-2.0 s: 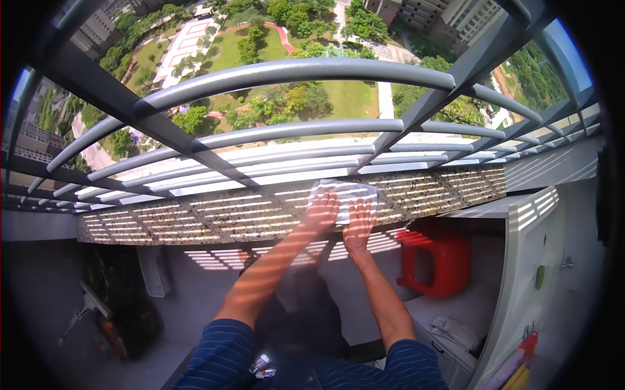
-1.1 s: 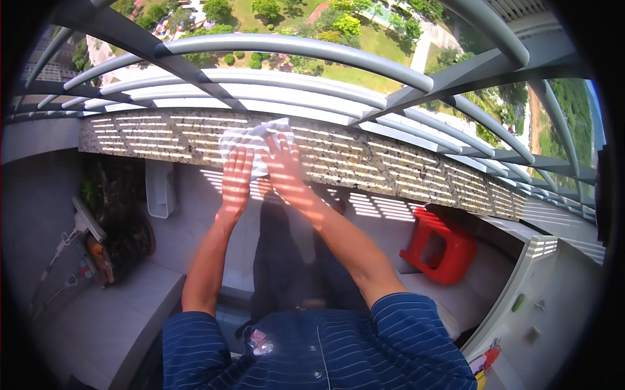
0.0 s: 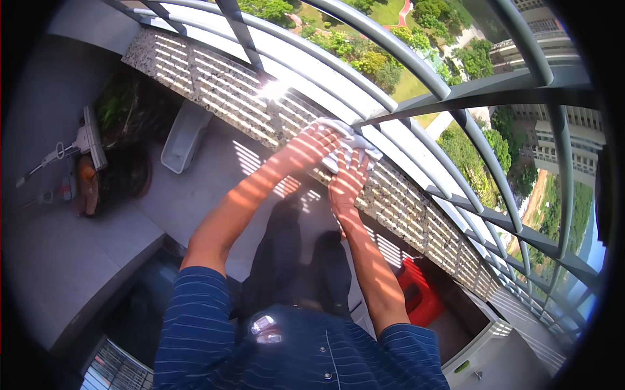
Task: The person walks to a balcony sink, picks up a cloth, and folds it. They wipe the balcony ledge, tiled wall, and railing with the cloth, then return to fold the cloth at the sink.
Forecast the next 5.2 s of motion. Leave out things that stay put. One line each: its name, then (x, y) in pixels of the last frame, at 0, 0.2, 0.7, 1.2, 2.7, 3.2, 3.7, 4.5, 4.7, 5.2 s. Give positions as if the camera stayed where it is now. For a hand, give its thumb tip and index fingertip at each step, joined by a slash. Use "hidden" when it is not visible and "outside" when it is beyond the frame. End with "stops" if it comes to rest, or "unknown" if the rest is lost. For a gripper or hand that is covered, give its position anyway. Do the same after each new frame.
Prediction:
white cloth: (342, 145) (277, 124) (314, 167) (367, 189) (235, 109) (264, 135) (283, 152) (223, 87) (189, 69) (170, 91)
left hand: (325, 149)/(338, 139) (255, 136)/(267, 120) (304, 184)/(310, 165) (356, 199)/(362, 190) (223, 126)/(231, 109) (251, 150)/(259, 131) (265, 169)/(278, 151) (211, 97)/(219, 86) (174, 79)/(181, 66) (165, 109)/(169, 94)
right hand: (332, 170)/(341, 149) (276, 149)/(275, 129) (325, 189)/(317, 176) (367, 212)/(370, 195) (245, 135)/(238, 113) (273, 164)/(265, 142) (290, 181)/(286, 160) (218, 112)/(217, 89) (189, 92)/(187, 76) (181, 104)/(170, 90)

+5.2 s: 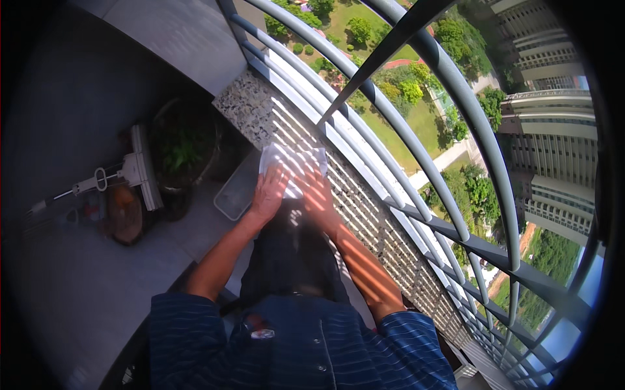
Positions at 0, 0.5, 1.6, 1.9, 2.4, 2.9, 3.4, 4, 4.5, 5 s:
white cloth: (293, 169) (360, 218) (248, 118) (284, 159) (351, 229) (346, 270) (301, 283) (290, 289) (293, 302) (306, 314)
left hand: (281, 184)/(289, 169) (350, 218)/(358, 207) (237, 140)/(237, 122) (278, 178)/(273, 162) (339, 234)/(340, 230) (339, 265)/(339, 265) (288, 279)/(300, 278) (284, 286)/(291, 286) (291, 303)/(298, 302) (303, 312)/(314, 312)
right hand: (306, 191)/(300, 175) (355, 229)/(357, 214) (261, 135)/(249, 122) (300, 173)/(286, 161) (362, 244)/(355, 234) (354, 280)/(353, 271) (305, 289)/(304, 282) (292, 297)/(292, 292) (292, 306)/(294, 300) (303, 319)/(306, 315)

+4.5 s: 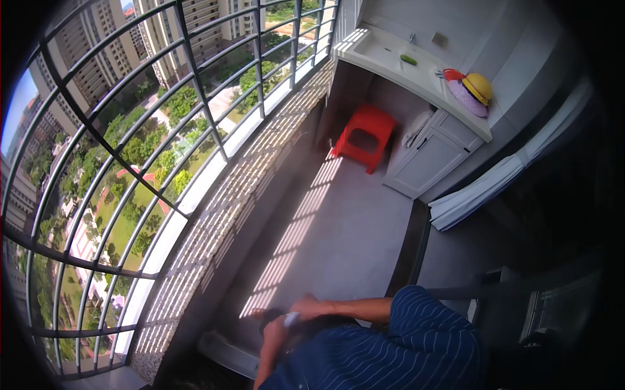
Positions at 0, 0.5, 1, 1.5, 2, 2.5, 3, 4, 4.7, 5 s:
white cloth: (291, 319) (311, 297) (305, 266) (304, 253) (306, 242) (329, 206) (355, 124) (373, 72) (418, 92) (428, 92)
left hand: (287, 323)/(288, 315) (307, 303)/(307, 290) (300, 270)/(299, 267) (296, 257)/(296, 253) (297, 246)/(299, 244) (322, 209)/(320, 209) (351, 117)/(355, 111) (366, 77)/(371, 71) (412, 98)/(419, 92) (421, 96)/(429, 93)
right hand: (300, 318)/(295, 315) (318, 298)/(314, 295) (313, 268)/(311, 266) (308, 253)/(308, 252) (310, 239)/(312, 240) (330, 202)/(329, 203) (356, 128)/(353, 123) (385, 83)/(380, 73) (427, 101)/(425, 96) (435, 101)/(434, 95)

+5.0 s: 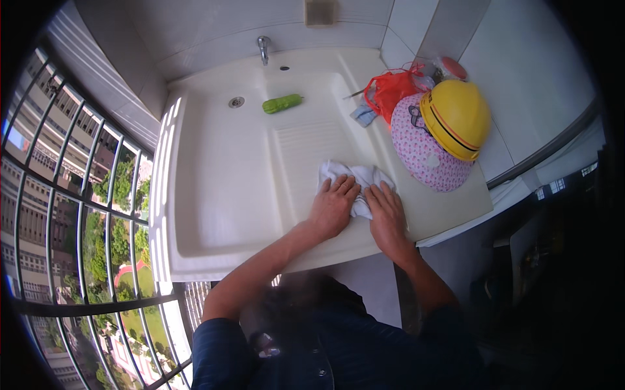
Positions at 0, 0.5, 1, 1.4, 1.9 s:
white cloth: (355, 186) (300, 141) (252, 185) (256, 216) (252, 160)
left hand: (344, 206)/(356, 185) (299, 157)/(297, 138) (249, 209)/(251, 196) (249, 233)/(255, 223) (238, 171)/(241, 164)
right hand: (376, 207)/(369, 190) (316, 155)/(305, 139) (266, 198)/(263, 193) (278, 231)/(274, 228) (263, 179)/(253, 160)

